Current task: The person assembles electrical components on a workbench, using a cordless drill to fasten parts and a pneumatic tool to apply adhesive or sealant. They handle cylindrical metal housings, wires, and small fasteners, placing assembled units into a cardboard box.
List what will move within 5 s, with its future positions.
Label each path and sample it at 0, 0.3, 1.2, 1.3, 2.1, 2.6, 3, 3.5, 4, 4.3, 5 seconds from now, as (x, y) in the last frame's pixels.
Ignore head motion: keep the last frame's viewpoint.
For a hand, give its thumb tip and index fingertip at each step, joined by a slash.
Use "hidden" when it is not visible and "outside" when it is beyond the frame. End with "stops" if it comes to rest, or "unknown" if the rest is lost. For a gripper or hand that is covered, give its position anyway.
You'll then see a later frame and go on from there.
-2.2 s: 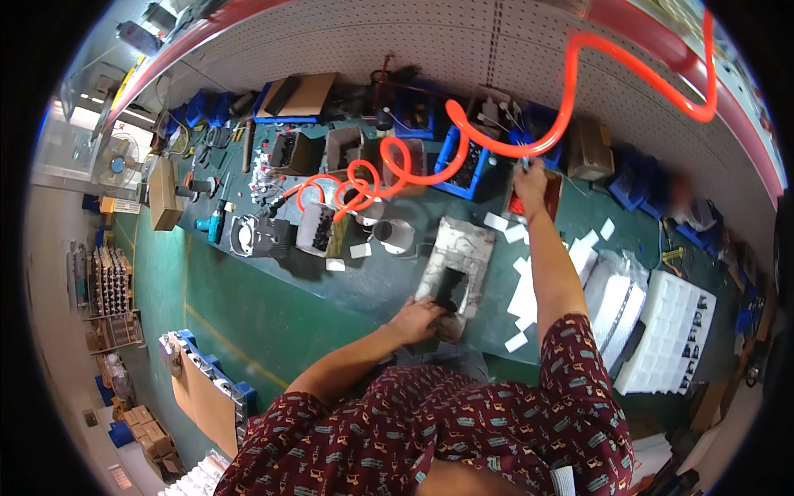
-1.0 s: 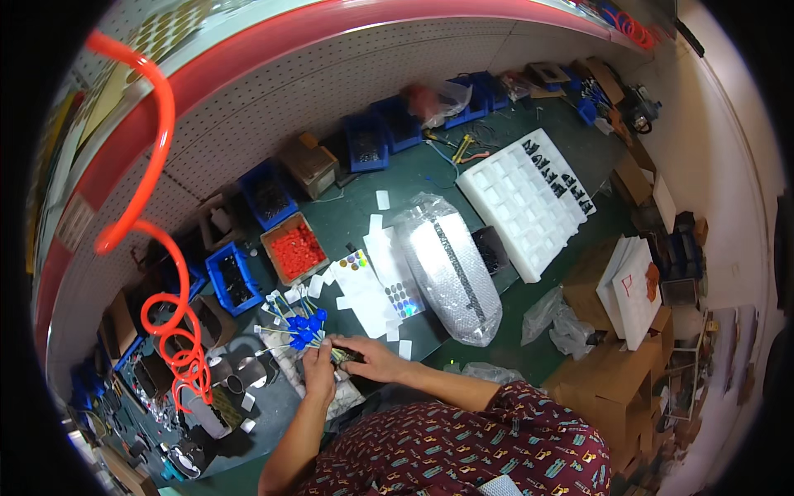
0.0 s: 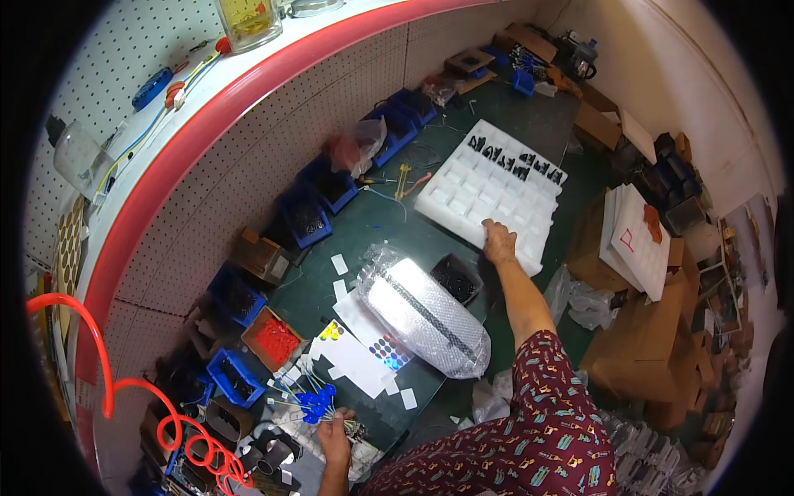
bundle of wires with blue caps and white connectors: (316, 404) (318, 408) (333, 421) (335, 422) outside outside outside outside outside outside outside
white foam compartment tray: (491, 195) (495, 194) (489, 221) stops
left hand: (336, 413)/(344, 410) (339, 417)/(345, 414) (353, 453)/(333, 436) (352, 464)/(331, 446) outside outside outside outside outside outside outside
right hand: (491, 241)/(486, 225) (497, 233)/(495, 216) (341, 433)/(338, 436) (345, 432)/(343, 434) outside outside outside outside outside outside outside

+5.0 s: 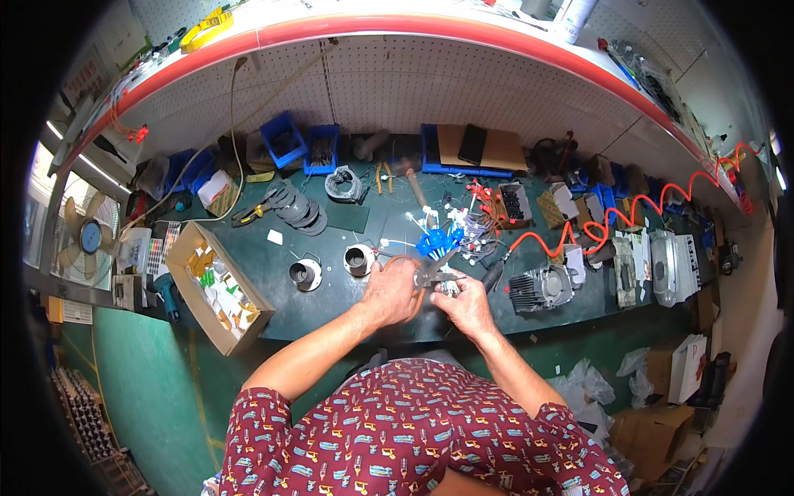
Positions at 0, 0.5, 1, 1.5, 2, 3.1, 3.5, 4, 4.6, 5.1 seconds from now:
bundle of wires with blue caps and white connectors: (438, 244) (436, 244) (420, 233) (380, 222) (381, 216) stops
orange-handled scissors: (419, 278) (416, 279) (411, 264) (267, 228) (266, 265) stops
single sensor wire with blue cap: hidden hidden hidden hidden hidden (390, 225) (451, 266) (484, 291) (490, 291) (494, 293)
finned round metal housing: (541, 289) (541, 289) (541, 289) (541, 289) (541, 289) (541, 289) (541, 289) (525, 285) stops
left hand: (416, 291)/(412, 267) (410, 288)/(406, 269) (406, 275)/(399, 259) (268, 239)/(261, 245) (262, 278)/(257, 277) (380, 210)/(390, 210) (462, 232)/(466, 235) (492, 280)/(487, 285) (494, 291)/(489, 298) (503, 291)/(498, 297)
right hand: (433, 298)/(434, 283) (432, 293)/(435, 285) (423, 283)/(426, 271) (405, 243)/(400, 231) (395, 192)/(391, 186) (406, 282)/(402, 271) (457, 321)/(460, 296) (543, 286)/(556, 275) (540, 281)/(545, 269) (545, 282)/(548, 269)

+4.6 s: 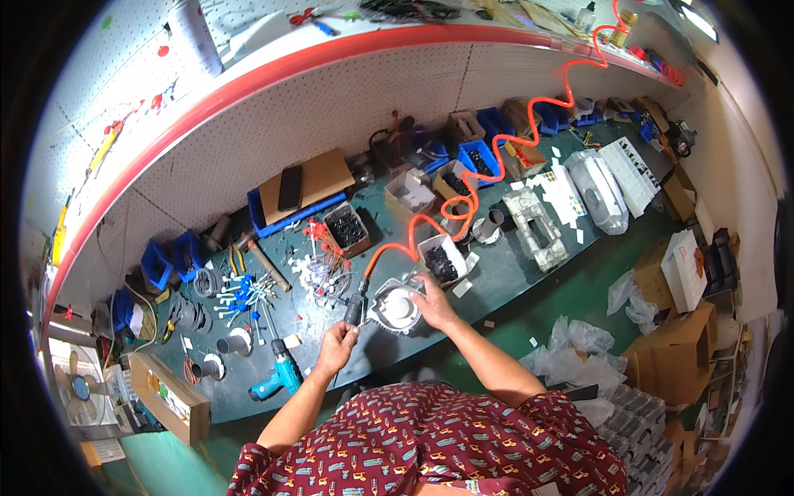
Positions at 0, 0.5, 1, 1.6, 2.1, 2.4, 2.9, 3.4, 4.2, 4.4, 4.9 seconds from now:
single sensor wire with blue cap: (352, 330) (353, 329) (353, 342) (359, 327) (353, 339) (362, 324) (358, 342) (358, 346) (366, 323) (362, 345) (357, 341)
left hand: (357, 329)/(356, 336) (364, 325)/(363, 333) (368, 322)/(367, 329) (374, 324)/(368, 328) (372, 321)/(374, 327) (376, 324)/(375, 326) (373, 325)/(372, 331) (377, 329)/(380, 337) (374, 329)/(370, 333) (371, 328)/(371, 332) (362, 359)/(347, 337)

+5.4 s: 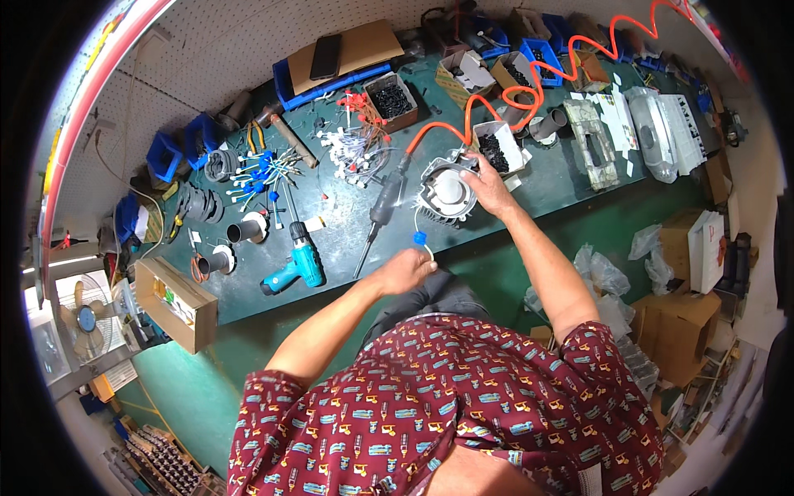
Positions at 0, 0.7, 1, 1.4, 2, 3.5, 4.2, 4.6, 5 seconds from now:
single sensor wire with blue cap: (419, 238) (423, 230) (396, 222) (390, 187) stops
left hand: (425, 257)/(424, 263) (422, 256)/(418, 259) (378, 242)/(374, 241) (363, 246)/(352, 230) (395, 229)/(391, 219) (402, 268)/(398, 274) (428, 267)/(426, 271) (417, 285)/(415, 290) (424, 280)/(420, 284)
right hand: (462, 173)/(463, 156) (464, 175)/(466, 158) (469, 174)/(470, 158) (480, 184)/(487, 171) (487, 201)/(496, 192) (583, 169)/(595, 162) (584, 186)/(596, 174) (584, 187)/(591, 174) (577, 197)/(587, 174)

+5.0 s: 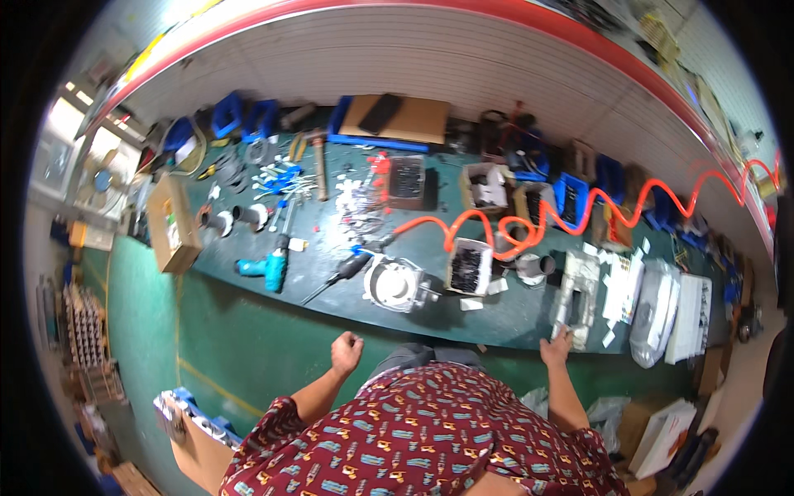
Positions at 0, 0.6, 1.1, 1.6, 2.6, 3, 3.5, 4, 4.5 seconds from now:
bubble-wrapped oval metal cover: (655, 312) (655, 312) (655, 312) (655, 312) (654, 305) (655, 310) (629, 302) stops
left hand: (360, 341)/(356, 342) (352, 339)/(350, 341) (346, 326)/(348, 333) (341, 347)/(339, 352) (515, 334)/(505, 343) (533, 336)/(524, 345) (558, 326)/(550, 333) (535, 346)/(527, 356) (518, 349)/(510, 360)
right hand: (542, 341)/(565, 325) (546, 339)/(569, 321) (548, 341)/(569, 319) (546, 341)/(560, 322) (634, 322)/(662, 312) (638, 325)/(664, 311) (629, 322)/(626, 307) (633, 295)/(634, 290) (628, 308)/(628, 309)

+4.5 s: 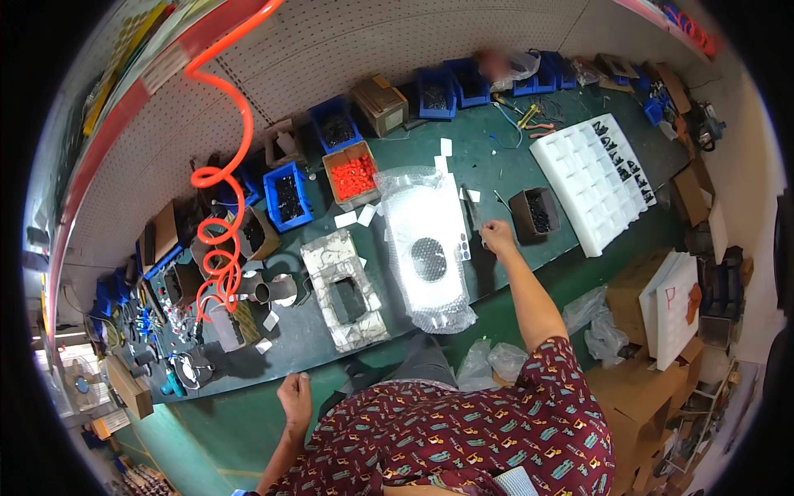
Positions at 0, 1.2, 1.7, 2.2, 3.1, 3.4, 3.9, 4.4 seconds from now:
finned round metal housing: (191, 368) (199, 365) (206, 363) (210, 360) (220, 359) (220, 359) (220, 359) (212, 361)
small open-end wrench: (471, 212) (166, 402) (165, 374) (173, 377) (177, 357) stops
left hand: (302, 375)/(302, 388) (172, 384)/(175, 378) (178, 365)/(180, 363) (192, 381)/(189, 377) (196, 358)/(198, 347) (194, 363)/(197, 359) (203, 353)/(204, 345) (191, 357)/(195, 353)
right hand: (478, 230)/(480, 231) (203, 356)/(198, 340) (206, 352)/(200, 343) (206, 351)/(202, 343) (193, 370)/(199, 363) (191, 372)/(195, 379) (186, 383)/(198, 386) (202, 351)/(210, 342)

